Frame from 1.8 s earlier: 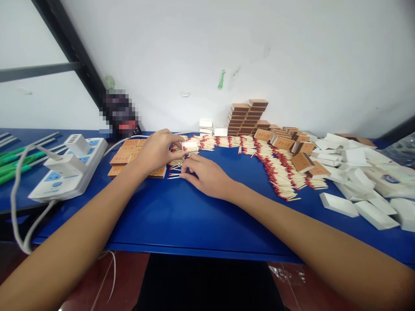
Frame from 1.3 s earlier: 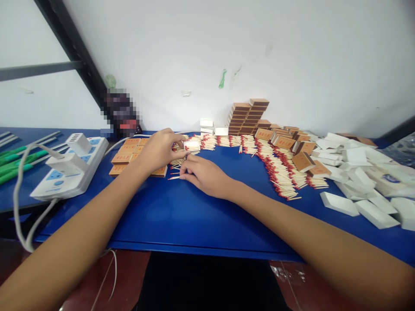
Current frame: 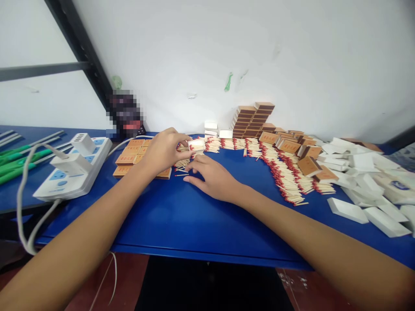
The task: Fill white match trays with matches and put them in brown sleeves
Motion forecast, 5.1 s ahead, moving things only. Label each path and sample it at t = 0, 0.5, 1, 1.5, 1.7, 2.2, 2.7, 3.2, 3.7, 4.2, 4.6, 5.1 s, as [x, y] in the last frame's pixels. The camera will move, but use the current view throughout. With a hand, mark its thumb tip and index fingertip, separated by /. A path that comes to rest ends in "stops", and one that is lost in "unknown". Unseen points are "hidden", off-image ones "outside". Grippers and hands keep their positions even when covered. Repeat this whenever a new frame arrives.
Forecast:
white match tray: [196, 145] [197, 145] [197, 144] [197, 145] [197, 145] [197, 148] [202, 155] [196, 145] [196, 146] [197, 147] stops
small bunch of red-tipped matches: [181, 175] [181, 180] [181, 179] [181, 179] [180, 181] [190, 174] [202, 154] hidden hidden hidden hidden hidden
small bunch of red-tipped matches: hidden hidden hidden hidden hidden hidden [182, 173] [182, 173] [182, 173] [184, 178] [185, 179] [187, 180]
left hand: [192, 151]/[192, 143] [193, 151]/[192, 143] [192, 151]/[191, 142] [192, 152]/[192, 144] [192, 151]/[192, 143] [192, 155]/[191, 148] [197, 161]/[197, 149] [191, 151]/[190, 142] [191, 152]/[190, 144] [191, 153]/[191, 145] stops
right hand: [188, 176]/[188, 174] [186, 176]/[185, 178] [187, 178]/[182, 175] [186, 178]/[182, 178] [186, 178]/[185, 179] [199, 169]/[197, 172] [207, 155]/[206, 156] [191, 175]/[182, 171] [191, 174]/[184, 171] [190, 174]/[190, 178] [192, 176]/[193, 179] [193, 175]/[195, 179]

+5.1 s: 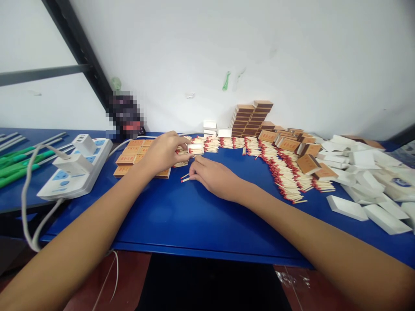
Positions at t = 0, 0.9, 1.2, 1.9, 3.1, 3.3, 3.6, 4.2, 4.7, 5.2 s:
right hand: [192, 174]/[194, 178] [192, 170]/[187, 168] [191, 173]/[185, 169] [191, 174]/[193, 176] [190, 174]/[183, 169] [190, 174]/[183, 169] [190, 173]/[187, 172] [204, 155]/[204, 157] [193, 166]/[189, 163] [192, 171]/[189, 171]

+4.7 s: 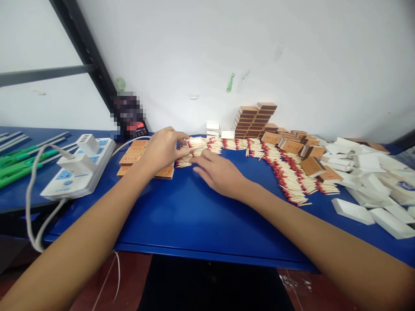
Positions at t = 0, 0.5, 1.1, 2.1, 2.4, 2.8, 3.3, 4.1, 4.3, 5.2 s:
white match tray: [196, 143] [197, 144] [199, 147] [199, 150] [207, 157] [198, 150] [197, 148] [202, 155] [201, 155] [194, 147]
small bunch of red-tipped matches: hidden [188, 171] [194, 174] [194, 176] [207, 153] hidden hidden hidden hidden hidden
left hand: [191, 149]/[189, 143] [190, 149]/[188, 142] [194, 154]/[193, 146] [194, 156]/[193, 149] [201, 163]/[201, 154] [194, 156]/[194, 149] [191, 154]/[188, 151] [197, 162]/[197, 151] [197, 160]/[195, 152] [191, 154]/[187, 147]
right hand: [197, 167]/[192, 164] [195, 172]/[193, 172] [201, 174]/[202, 175] [199, 173]/[201, 175] [211, 155]/[211, 157] [204, 164]/[203, 166] [193, 171]/[192, 172] [209, 155]/[209, 156] [211, 151]/[210, 153] [209, 161]/[209, 163]

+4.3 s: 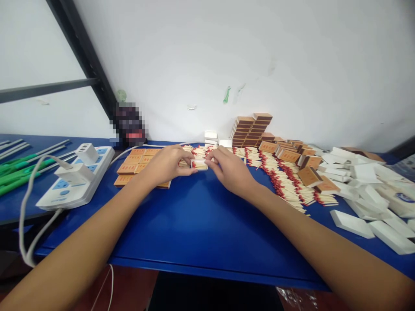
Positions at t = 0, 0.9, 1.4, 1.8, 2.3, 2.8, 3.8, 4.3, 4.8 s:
white match tray: [199, 164] [192, 157] [199, 163] [188, 154] [191, 156] [194, 160] [194, 159] [194, 160] [203, 168]
left hand: [195, 170]/[193, 161] [189, 163]/[186, 157] [196, 171]/[196, 161] [186, 159]/[182, 153] [186, 161]/[183, 157] [189, 166]/[186, 163] [188, 164]/[186, 159] [189, 164]/[186, 159] [198, 173]/[198, 162]
right hand: [209, 161]/[208, 163] [208, 170]/[208, 173] [207, 162]/[205, 164] [206, 168]/[200, 167] [204, 170]/[203, 172] [210, 168]/[206, 167] [213, 167]/[211, 170] [211, 169]/[211, 171] [209, 163]/[209, 164]

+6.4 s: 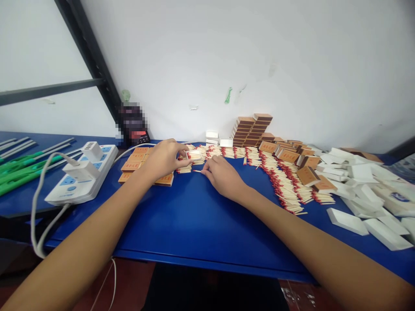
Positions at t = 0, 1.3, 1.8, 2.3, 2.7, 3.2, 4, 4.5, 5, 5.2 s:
white match tray: [195, 155] [206, 168] [199, 157] [199, 158] [202, 163] [201, 162] [207, 167] [192, 153] [195, 156] [198, 159]
left hand: [191, 160]/[188, 154] [203, 174]/[201, 166] [194, 164]/[192, 159] [194, 164]/[191, 160] [199, 169]/[194, 164] [198, 169]/[194, 163] [203, 173]/[201, 166] [189, 156]/[186, 153] [191, 160]/[189, 155] [194, 165]/[192, 159]
right hand: [204, 170]/[205, 172] [214, 163]/[213, 164] [227, 159]/[222, 161] [225, 163]/[224, 166] [221, 160]/[220, 164] [225, 168]/[226, 167] [214, 165]/[213, 166] [191, 181]/[186, 176] [197, 179]/[200, 181] [207, 169]/[208, 173]

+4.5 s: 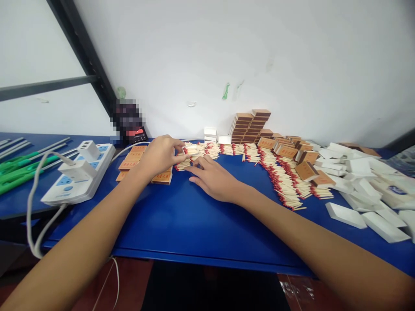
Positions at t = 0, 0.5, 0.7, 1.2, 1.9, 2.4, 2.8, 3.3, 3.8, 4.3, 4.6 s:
white match tray: [191, 150] [194, 153] [196, 156] [205, 164] [191, 149] [191, 149] [190, 149] [189, 148] [197, 158] [202, 160] [191, 148]
left hand: [187, 154]/[185, 151] [190, 158]/[188, 153] [193, 163]/[191, 156] [201, 171]/[200, 161] [188, 154]/[186, 149] [189, 154]/[187, 149] [187, 153]/[185, 150] [184, 153]/[183, 150] [193, 163]/[193, 155] [199, 167]/[198, 159] [188, 154]/[185, 150]
right hand: [190, 179]/[185, 174] [196, 177]/[199, 179] [206, 167]/[207, 170] [210, 160]/[210, 162] [201, 166]/[202, 166] [206, 168]/[205, 170] [196, 173]/[196, 175] [193, 170]/[193, 173] [210, 153]/[210, 154] [207, 156]/[207, 158] [200, 165]/[194, 165]

